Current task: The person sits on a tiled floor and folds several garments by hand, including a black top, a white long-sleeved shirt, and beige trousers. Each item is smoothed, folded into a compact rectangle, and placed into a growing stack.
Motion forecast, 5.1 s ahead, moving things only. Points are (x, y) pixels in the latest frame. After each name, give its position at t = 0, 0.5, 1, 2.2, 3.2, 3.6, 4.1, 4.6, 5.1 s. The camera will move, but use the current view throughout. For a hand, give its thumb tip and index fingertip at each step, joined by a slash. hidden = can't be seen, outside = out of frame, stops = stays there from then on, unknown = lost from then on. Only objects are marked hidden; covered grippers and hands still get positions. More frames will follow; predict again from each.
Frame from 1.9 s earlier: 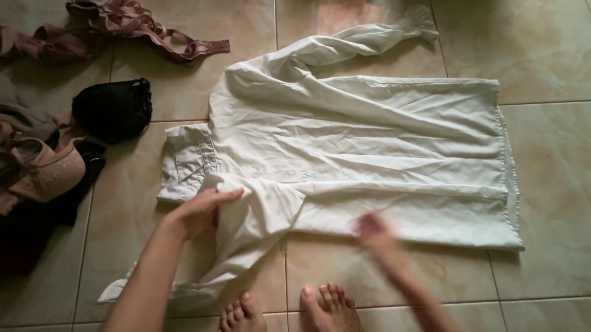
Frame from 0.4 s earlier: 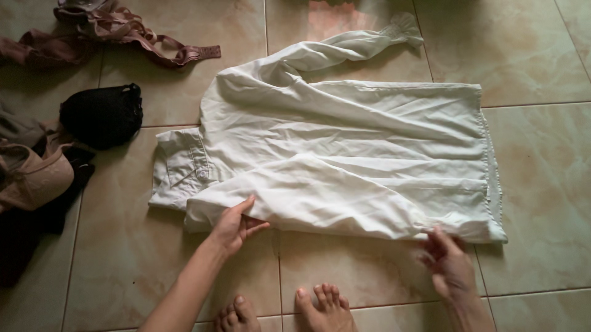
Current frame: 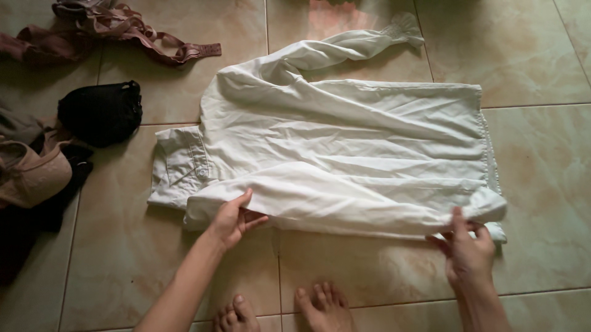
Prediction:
white long-sleeved shirt: (332, 157) (332, 157) (334, 160) (339, 146) (334, 172) (326, 171) (338, 171) (332, 166) (338, 181)
left hand: (249, 190)/(261, 196) (230, 184)/(247, 187) (226, 189)/(241, 207) (285, 82)/(302, 55) (289, 152)/(294, 145) (276, 91)/(256, 78) (284, 111)/(274, 101) (254, 115)/(248, 109) (223, 184)/(228, 180)
right hand: (458, 209)/(457, 217) (472, 194)/(501, 196) (460, 224)/(493, 228) (439, 95)/(439, 63) (475, 192)/(476, 183) (407, 108)/(412, 105) (349, 79)/(361, 68) (401, 71)/(391, 72) (411, 198)/(399, 184)

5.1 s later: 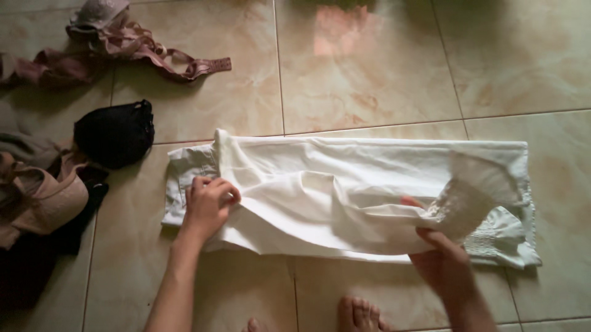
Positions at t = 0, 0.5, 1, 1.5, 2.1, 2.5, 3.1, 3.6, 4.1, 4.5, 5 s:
white long-sleeved shirt: (351, 198) (342, 204) (343, 203) (343, 198) (345, 195) (342, 196) (406, 200) (352, 198) (351, 200) (350, 198) (368, 196)
left hand: (232, 201)/(237, 197) (215, 195)/(225, 184) (210, 184)/(220, 180) (261, 152)/(265, 128) (258, 159)/(253, 128) (266, 171)/(266, 139) (260, 158)/(254, 140) (293, 166)/(301, 166) (294, 177)/(300, 175) (342, 214)/(357, 190) (361, 210)/(368, 192)
right hand: (430, 219)/(416, 204) (466, 262)/(455, 252) (504, 274)/(483, 260) (503, 208)/(506, 208) (491, 208)/(506, 216) (490, 196)/(546, 213) (570, 200)/(569, 205) (378, 206)/(384, 191) (332, 238)/(342, 221) (466, 234)/(481, 254) (489, 199)/(492, 195)

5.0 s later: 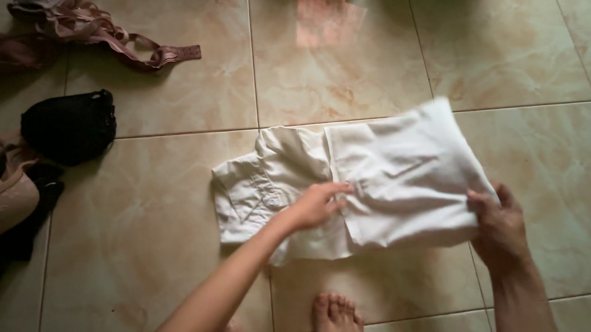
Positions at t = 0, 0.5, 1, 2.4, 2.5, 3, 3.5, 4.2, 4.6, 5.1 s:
white long-sleeved shirt: (356, 189) (281, 203) (280, 199) outside outside outside outside outside outside outside
left hand: (348, 203)/(355, 185) (236, 171)/(257, 171) (240, 160)/(207, 134) outside outside outside outside outside outside outside
right hand: (474, 192)/(476, 187) (238, 292)/(244, 258) (322, 244)/(339, 249) (401, 5)/(388, 14) outside outside outside outside outside outside

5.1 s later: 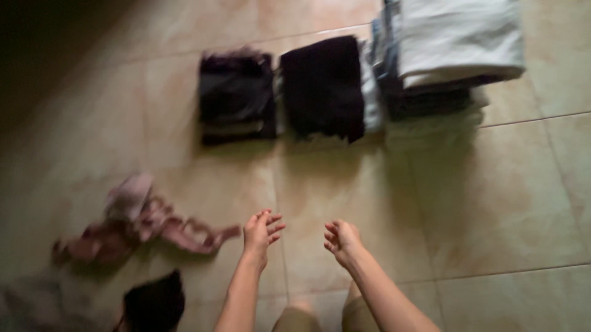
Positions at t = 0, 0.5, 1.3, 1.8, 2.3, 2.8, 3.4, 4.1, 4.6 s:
beige trousers: (46, 302) (46, 302) (46, 302) (46, 302) (57, 282) (77, 274) (282, 225) (350, 246) (363, 245)
left hand: (265, 214)/(271, 212) outside outside outside outside outside outside/(167, 324) outside outside
right hand: (335, 222)/(333, 222) (240, 316)/(242, 314) outside outside outside outside/(82, 330) (250, 331)/(247, 318) outside outside

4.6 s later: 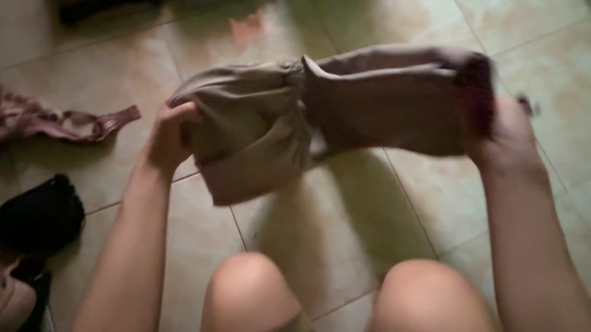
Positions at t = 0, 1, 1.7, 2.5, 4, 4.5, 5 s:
beige trousers: (323, 115) (296, 166) (336, 157) (315, 166) (306, 169) (304, 171) (299, 159)
left hand: (196, 113)/(204, 102) (276, 218)/(257, 176) (224, 174)/(223, 169) (99, 256)/(87, 248) (172, 237)/(182, 229) (249, 223)/(238, 222) (244, 161)/(254, 153)
right hand: (482, 81)/(472, 74) (399, 160)/(398, 171) (449, 134)/(450, 138) (263, 169)/(259, 163) (453, 143)/(456, 145) (449, 135)/(435, 137) (467, 109)/(456, 115)

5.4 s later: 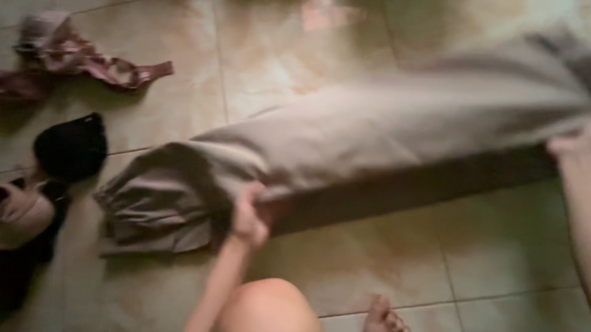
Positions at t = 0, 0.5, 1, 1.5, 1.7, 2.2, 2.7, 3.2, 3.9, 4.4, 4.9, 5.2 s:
beige trousers: (342, 148) (347, 155) (346, 158) (327, 173) (322, 167) (322, 172) (328, 171) (323, 173) (345, 159) (344, 157) (357, 156) (346, 156)
left hand: (256, 184)/(268, 176) (184, 204)/(200, 196) (169, 213)/(203, 217) (319, 151)/(322, 157) (340, 199)/(333, 165) (329, 224)/(321, 201) (329, 201)/(325, 194) (309, 170)/(313, 174) (185, 220)/(187, 222) (172, 205)/(185, 219) (166, 220)/(171, 209) (179, 222)/(185, 219)
right hand: (575, 121)/(555, 128) (571, 136)/(550, 144) (559, 147)/(557, 140) (381, 219)/(369, 208) (347, 273)/(327, 248) (384, 210)/(384, 183) (368, 178)/(364, 172) (337, 248)/(375, 197) (545, 143)/(535, 146) (541, 144)/(520, 163) (549, 131)/(547, 131) (542, 156)/(545, 149)

